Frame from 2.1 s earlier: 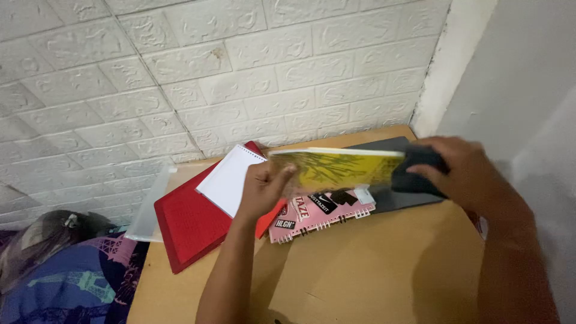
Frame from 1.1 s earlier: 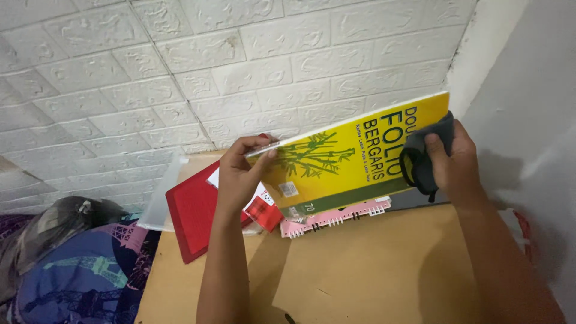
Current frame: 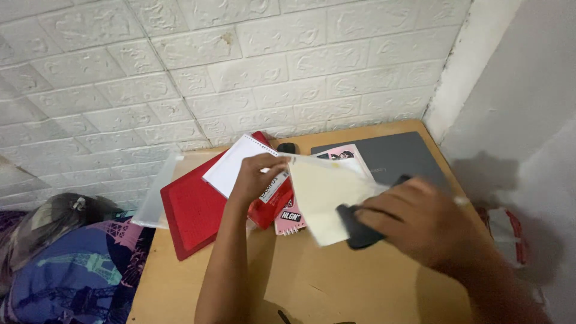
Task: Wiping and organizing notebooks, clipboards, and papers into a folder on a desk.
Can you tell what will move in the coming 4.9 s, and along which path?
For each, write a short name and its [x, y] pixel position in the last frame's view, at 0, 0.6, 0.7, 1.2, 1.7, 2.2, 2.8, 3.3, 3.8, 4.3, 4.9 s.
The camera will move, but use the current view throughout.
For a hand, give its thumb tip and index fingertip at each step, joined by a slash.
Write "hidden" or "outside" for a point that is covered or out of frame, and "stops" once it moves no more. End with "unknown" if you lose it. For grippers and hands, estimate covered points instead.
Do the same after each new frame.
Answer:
yellow folio paper pack: [347, 198] [343, 225] [342, 229] [346, 232] [343, 232] [344, 221] [340, 216] [368, 151] [372, 159] [335, 192] [339, 199]
dark wiping cloth: [369, 223] [346, 249] [348, 207] [334, 175] [332, 223] [321, 259] [348, 229] [474, 178] [471, 168] [394, 185] [396, 173]
left hand: [286, 167]/[287, 159] [299, 186]/[297, 175] [300, 188]/[299, 173] [299, 186]/[299, 174] [298, 179]/[303, 174] [340, 176]/[330, 158] [375, 147]/[361, 150] [344, 49]/[327, 72] [339, 157]/[319, 141] [310, 249]/[295, 229] [301, 266]/[309, 253]
right hand: [370, 228]/[360, 214] [336, 253]/[338, 239] [344, 214]/[348, 189] [306, 195]/[308, 166] [317, 248]/[301, 222] [314, 294]/[293, 271] [327, 260]/[323, 242] [497, 149]/[507, 136] [497, 142]/[508, 141] [398, 172]/[403, 157] [406, 163]/[414, 154]

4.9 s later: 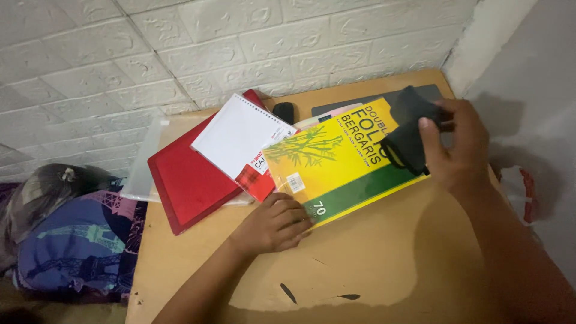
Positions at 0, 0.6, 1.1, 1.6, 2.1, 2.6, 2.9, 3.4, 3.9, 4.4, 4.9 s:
yellow folio paper pack: [344, 164] [339, 161] [346, 164] [343, 152] [336, 159] [340, 155] [343, 156] [343, 161] [346, 154] [345, 162] [343, 149]
dark wiping cloth: [412, 132] [357, 161] [316, 149] [312, 177] [396, 125] [380, 148] [393, 134] [371, 129] [311, 172] [394, 110] [345, 181]
left hand: [302, 236]/[311, 222] [308, 237]/[321, 229] [308, 241]/[317, 235] [303, 241]/[320, 234] [303, 237]/[322, 226] [305, 241]/[319, 231] [305, 239]/[319, 229] [307, 244]/[317, 236] [306, 244]/[314, 236] [306, 238]/[319, 229] [303, 241]/[317, 230]
right hand: [425, 121]/[437, 109] [359, 164]/[358, 147] [291, 170]/[283, 150] [292, 213]/[279, 197] [383, 118]/[374, 109] [360, 159]/[351, 132] [382, 119]/[377, 103] [333, 139]/[336, 123] [291, 179]/[282, 156] [375, 103]/[378, 89] [330, 201]/[320, 170]

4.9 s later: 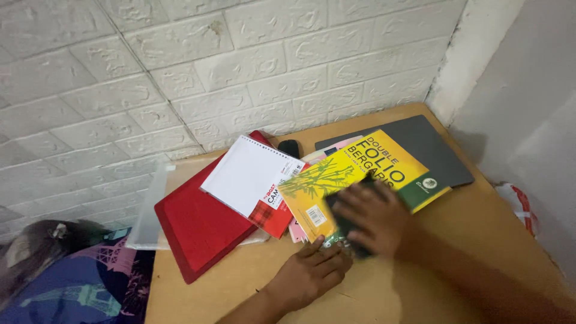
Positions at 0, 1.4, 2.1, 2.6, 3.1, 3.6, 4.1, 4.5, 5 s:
yellow folio paper pack: [362, 184] [449, 160] outside outside [471, 162] [452, 185] stops
dark wiping cloth: [362, 214] [446, 248] stops
pink notebook with stickers: [340, 147] [340, 147] [340, 147] [340, 147] [340, 147] [340, 147] [347, 199] [347, 197] [398, 139]
red clipboard with paper: [200, 225] [200, 225] [200, 225] [200, 225] [200, 225] [200, 225] [200, 225] [200, 225] [213, 218]
left hand: [332, 280]/[345, 267] [294, 101]/[293, 92] [355, 163]/[338, 127] [357, 245]/[349, 193] [341, 228]/[346, 192] [349, 233]/[344, 202] [306, 227]/[278, 188] [303, 216]/[272, 182] [208, 208]/[165, 213]
right hand: [351, 236]/[338, 206] [433, 185]/[417, 157] [541, 103]/[532, 94] [519, 125]/[517, 122] [473, 158]/[475, 170] [424, 197]/[436, 196] [389, 195]/[397, 195] [393, 185]/[394, 178] [454, 141]/[446, 140]

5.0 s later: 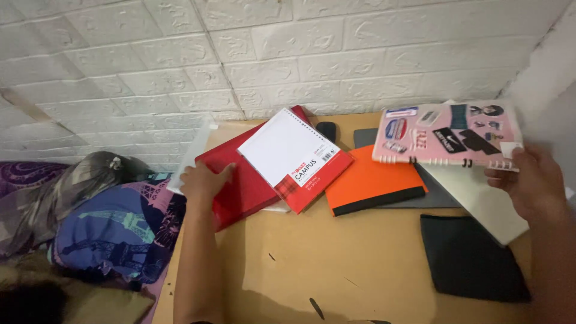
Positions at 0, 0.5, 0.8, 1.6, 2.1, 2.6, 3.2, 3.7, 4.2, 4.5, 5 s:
pink notebook with stickers: [445, 133] [453, 135] [483, 118] stops
white and red Campus paper pack: [295, 158] [295, 158] [295, 158] [408, 140] [451, 150] [427, 110] stops
red clipboard with paper: [241, 178] [250, 180] [259, 176] [277, 158] [321, 160] [380, 189] [436, 163] [441, 163] [436, 159] stops
clear plastic folder: [200, 144] [200, 144] [200, 144] [200, 144] [200, 144] [200, 144] [200, 144] [200, 144] [248, 168] [241, 161] [197, 108]
left hand: [238, 168]/[200, 165] [220, 157]/[204, 160] [217, 148]/[220, 149] [202, 142]/[207, 141] [232, 139]/[237, 136] [292, 158]/[295, 152] [343, 210]/[334, 177] [340, 207]/[336, 182] [318, 197]/[292, 166] [283, 174]/[283, 159] [131, 174]/[129, 142]
right hand: [515, 150]/[505, 149] [500, 163]/[512, 153] [420, 193]/[432, 158] [469, 162]/[478, 151] [466, 191]/[453, 164] [461, 158]/[445, 156] [525, 146]/[524, 148] [535, 148]/[537, 149] [516, 155]/[526, 153] [475, 189]/[492, 166] [425, 253]/[434, 222]

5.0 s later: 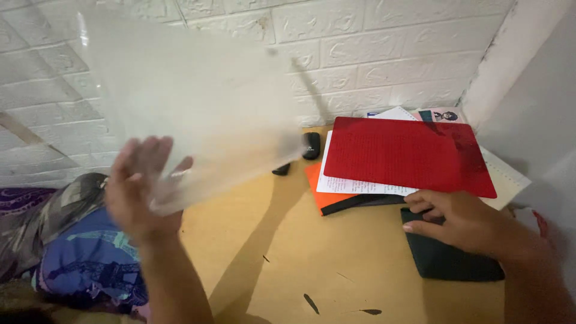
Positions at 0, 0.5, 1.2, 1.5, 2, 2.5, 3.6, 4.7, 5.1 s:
dark wiping cloth: [447, 250] [440, 237] [409, 167] [423, 155] [425, 159] [415, 164] [408, 168] [390, 178] [402, 177]
clear plastic folder: [193, 112] [348, 153] [379, 163] [375, 160] [378, 162] [386, 157] [398, 151] [402, 150] [390, 155]
left hand: [137, 169]/[135, 141] [270, 164]/[272, 156] [336, 239]/[346, 191] [333, 216]/[343, 199] [332, 218]/[343, 202] [329, 220]/[343, 206] [332, 218]/[345, 204] [333, 216]/[347, 204] [338, 216]/[349, 203]
right hand: [403, 227]/[409, 202] [412, 251]/[416, 228] [376, 191]/[376, 172] [389, 168]/[399, 137] [384, 176]/[387, 143] [381, 183]/[380, 148] [377, 190]/[371, 169] [363, 206]/[354, 179] [366, 194]/[364, 170]

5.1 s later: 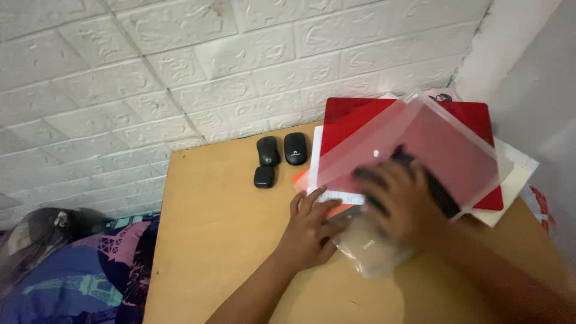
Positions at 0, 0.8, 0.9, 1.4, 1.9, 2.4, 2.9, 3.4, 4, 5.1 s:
dark wiping cloth: [405, 187] [377, 188] [395, 161] [386, 150] [388, 234] [492, 160] [507, 145] [393, 202] [390, 142] [437, 133]
clear plastic folder: [400, 182] [396, 185] [397, 184] [395, 182] [400, 182] [336, 170] [357, 153] [386, 175] [381, 171] [374, 165]
left hand: [337, 239]/[348, 222] [342, 248]/[345, 220] [343, 247]/[348, 218] [344, 243]/[346, 214] [339, 238]/[347, 211] [272, 193]/[269, 173] [287, 194]/[315, 187] [313, 211]/[277, 183] [347, 240]/[338, 201] [352, 245]/[335, 199]
right hand: [366, 209]/[361, 181] [347, 216]/[333, 186] [359, 176]/[356, 151] [346, 171]/[339, 147] [365, 277]/[348, 244] [450, 191]/[445, 170] [442, 169]/[451, 129] [369, 233]/[355, 197] [356, 151]/[363, 121] [405, 154]/[414, 125]

